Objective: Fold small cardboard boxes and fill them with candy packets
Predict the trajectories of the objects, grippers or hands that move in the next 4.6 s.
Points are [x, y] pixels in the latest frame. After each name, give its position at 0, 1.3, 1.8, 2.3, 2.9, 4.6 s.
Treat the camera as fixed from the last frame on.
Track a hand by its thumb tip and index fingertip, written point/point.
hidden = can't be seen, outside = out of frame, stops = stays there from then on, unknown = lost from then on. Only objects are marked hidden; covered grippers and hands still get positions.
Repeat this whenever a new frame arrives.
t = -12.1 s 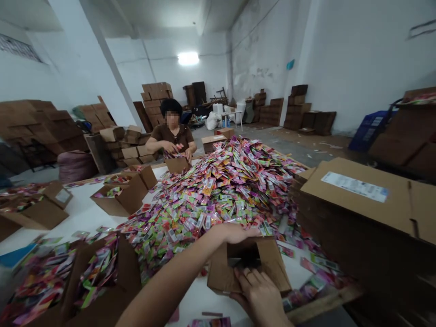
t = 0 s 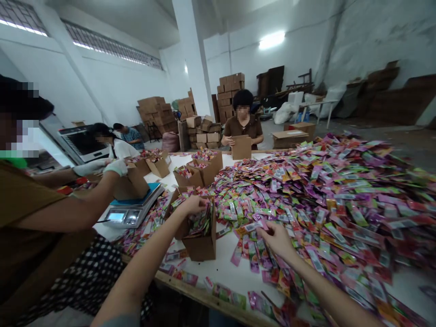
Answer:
cardboard box with white label: hidden hidden [359, 247] [304, 268] [307, 265] [328, 275]
right hand: [258, 224]/[267, 233] outside [428, 323]/[376, 279] [371, 254]/[365, 245] [332, 261]/[352, 228] [310, 289]/[306, 270]

